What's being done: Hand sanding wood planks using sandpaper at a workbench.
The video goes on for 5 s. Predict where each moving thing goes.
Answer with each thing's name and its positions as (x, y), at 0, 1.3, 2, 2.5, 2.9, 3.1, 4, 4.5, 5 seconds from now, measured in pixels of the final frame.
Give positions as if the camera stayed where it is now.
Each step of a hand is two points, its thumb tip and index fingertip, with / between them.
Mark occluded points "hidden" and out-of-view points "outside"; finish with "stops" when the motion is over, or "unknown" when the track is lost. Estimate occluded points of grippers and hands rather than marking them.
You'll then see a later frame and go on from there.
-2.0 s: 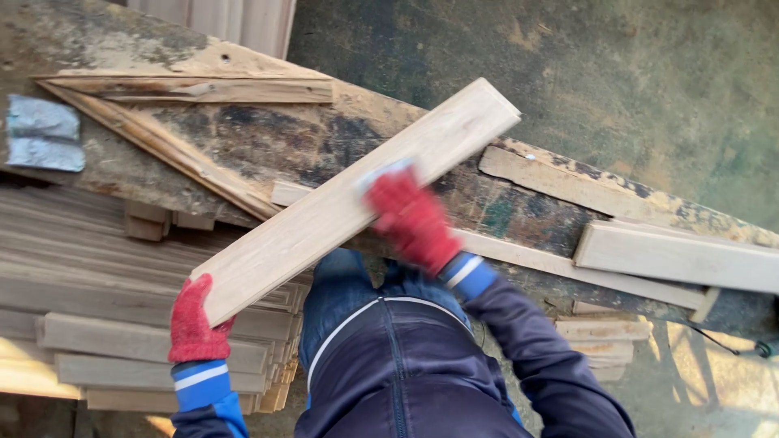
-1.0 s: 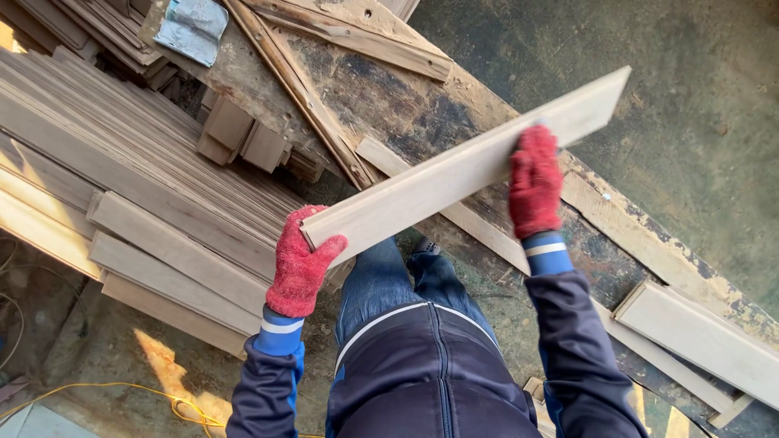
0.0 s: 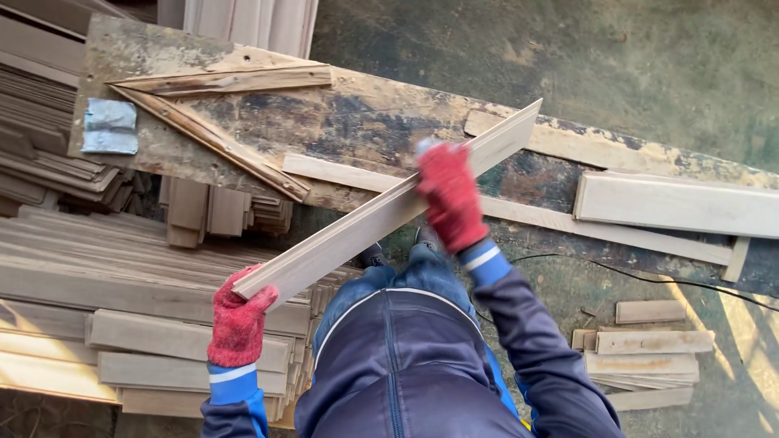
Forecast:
pale grooved wood plank: (392, 207) (398, 183) (401, 189) (289, 69) (347, 184) (388, 175) (440, 177) (442, 173) (436, 171)
folded gray-blue sandpaper: (438, 153) (342, 245) (557, 203) (609, 182) (555, 161) (551, 165) (508, 171) (563, 146) (500, 155)
left hand: (278, 290)/(258, 268) (277, 248)/(261, 239) (401, 207)/(399, 175) (278, 56)/(263, 56) (344, 186)/(339, 196) (376, 188)/(376, 192) (421, 163)/(398, 135) (424, 163)/(398, 136) (415, 163)/(397, 132)
right hand: (409, 195)/(408, 167) (358, 268)/(339, 257) (585, 210)/(579, 193) (653, 193)/(639, 176) (569, 160)/(568, 146) (564, 171)/(561, 157) (489, 173)/(501, 151) (531, 171)/(572, 146) (473, 171)/(481, 151)

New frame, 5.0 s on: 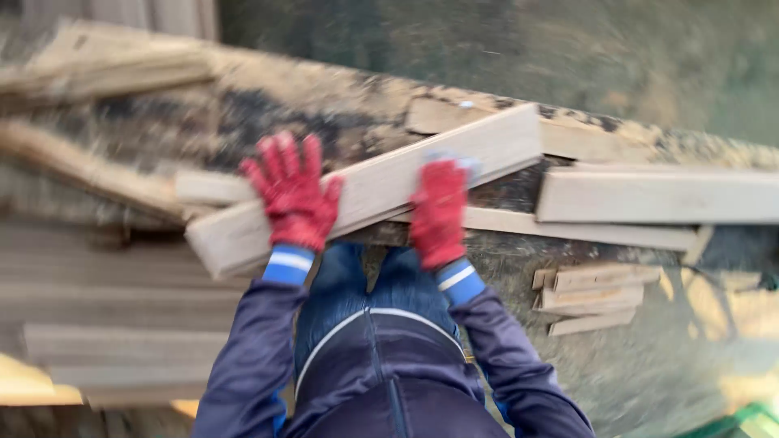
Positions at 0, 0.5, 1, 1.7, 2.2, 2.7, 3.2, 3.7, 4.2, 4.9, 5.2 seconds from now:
pale grooved wood plank: (368, 191) (357, 190) (316, 202) (309, 206) (321, 196) (322, 195) (317, 194) (298, 192) (306, 204) (328, 201) (325, 187)
folded gray-blue sandpaper: (450, 170) (370, 200) (259, 224) (226, 242) (264, 226) (220, 237) (246, 227) (335, 225) (189, 263) (268, 232) (446, 181)
left hand: (339, 180)/(310, 138) (211, 238)/(204, 242) (200, 242)/(192, 260) (190, 238)/(188, 266) (192, 232)/(192, 254) (191, 232)/(193, 250) (195, 225)/(200, 226) (155, 238)/(150, 236) (152, 253)/(140, 256) (163, 244)/(157, 246) (165, 236)/(158, 239)
right hand: (416, 190)/(425, 165) (378, 237)/(360, 227) (292, 258)/(252, 251) (244, 274)/(219, 272) (278, 262)/(258, 255) (230, 271)/(217, 263) (253, 264)/(243, 253) (356, 255)/(322, 250) (225, 296)/(183, 293) (282, 278)/(247, 254) (419, 208)/(418, 181)

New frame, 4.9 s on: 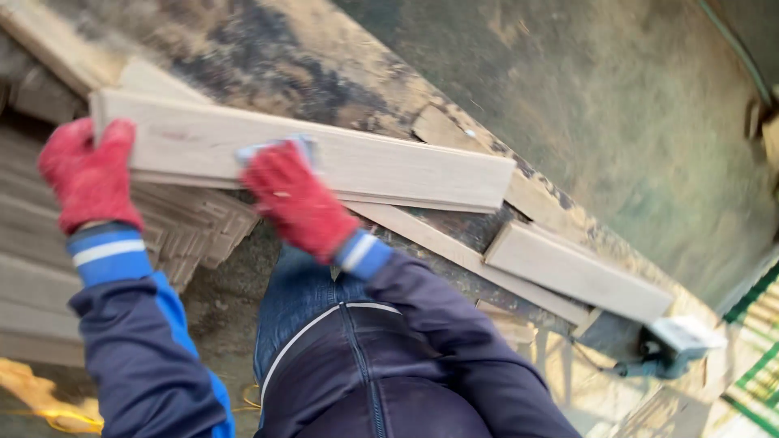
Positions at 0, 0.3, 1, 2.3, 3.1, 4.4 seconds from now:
pale grooved wood plank: (310, 158) (327, 153) outside outside outside outside
folded gray-blue sandpaper: (278, 156) (458, 172) (507, 131) (370, 336) (365, 277) hidden
left hand: (119, 125)/(106, 124) (122, 117)/(109, 117) (170, 249)/(171, 241) (183, 341)/(192, 326) (301, 302)/(302, 303) outside
right hand: (270, 209)/(249, 169) (422, 189)/(439, 162) (487, 149)/(491, 128) (382, 345)/(374, 326) (366, 276)/(363, 266) (257, 322)/(246, 312)

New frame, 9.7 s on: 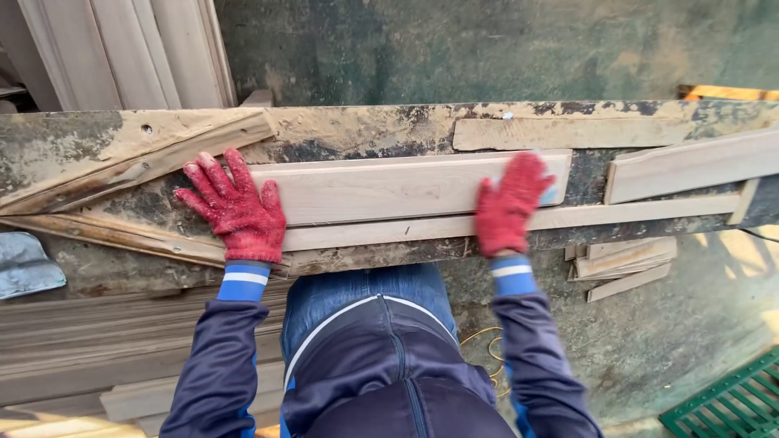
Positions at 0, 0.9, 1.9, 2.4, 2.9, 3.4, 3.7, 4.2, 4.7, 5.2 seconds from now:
folded gray-blue sandpaper: (533, 183) (488, 161) (374, 178) (387, 185) (492, 190) (469, 189) (379, 181) (473, 192) (523, 200) (380, 180)
pale beveled wood plank: (396, 187) (414, 184) (401, 192) (358, 216) (347, 227) (368, 214) (373, 217) (371, 219) (380, 201) (329, 194)
left hand: (274, 183)/(227, 149) (277, 178)/(242, 146) (272, 187)/(235, 155) (263, 197)/(228, 166) (257, 198)/(226, 168) (261, 196)/(228, 167) (258, 191)/(227, 164) (259, 192)/(228, 162) (256, 188)/(221, 158) (235, 205)/(196, 163)
right hand: (482, 178)/(520, 153) (435, 187)/(466, 146) (357, 238)/(345, 195) (374, 257)/(358, 212) (462, 250)/(461, 208) (445, 243)/(437, 201) (355, 245)/(344, 200) (423, 237)/(437, 195) (467, 232)/(494, 191) (355, 213)/(348, 189)

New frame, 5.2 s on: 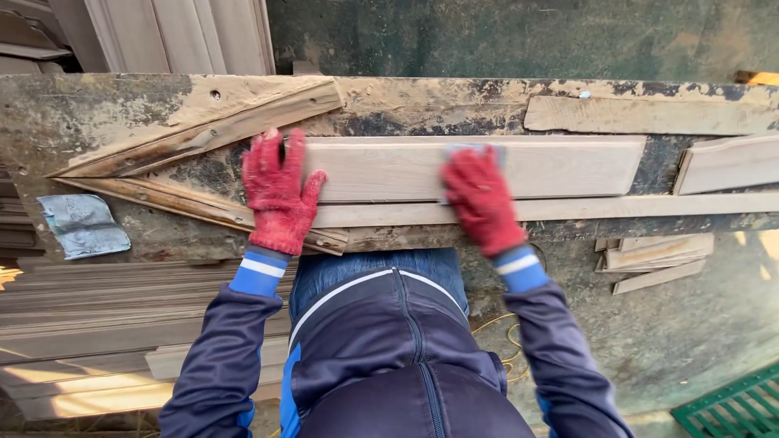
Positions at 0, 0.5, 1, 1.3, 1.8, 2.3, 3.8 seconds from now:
folded gray-blue sandpaper: (475, 162) (437, 172) (393, 182) (351, 167) (400, 213) (399, 225) (385, 263)
pale beveled wood plank: (469, 169) (435, 176) (424, 180) (428, 175) (445, 216) (432, 233) (433, 224)
left hand: (325, 175)/(300, 131) (305, 182)/(283, 168) (302, 186)/(279, 176) (299, 179)/(276, 172) (299, 192)/(292, 206) (337, 204)/(300, 160) (352, 222)/(331, 164)
right hand: (446, 193)/(440, 168) (403, 203)/(408, 190) (379, 218)/(371, 190) (345, 213)/(325, 191) (392, 255)/(388, 203) (401, 256)/(389, 211) (387, 260)/(386, 255)

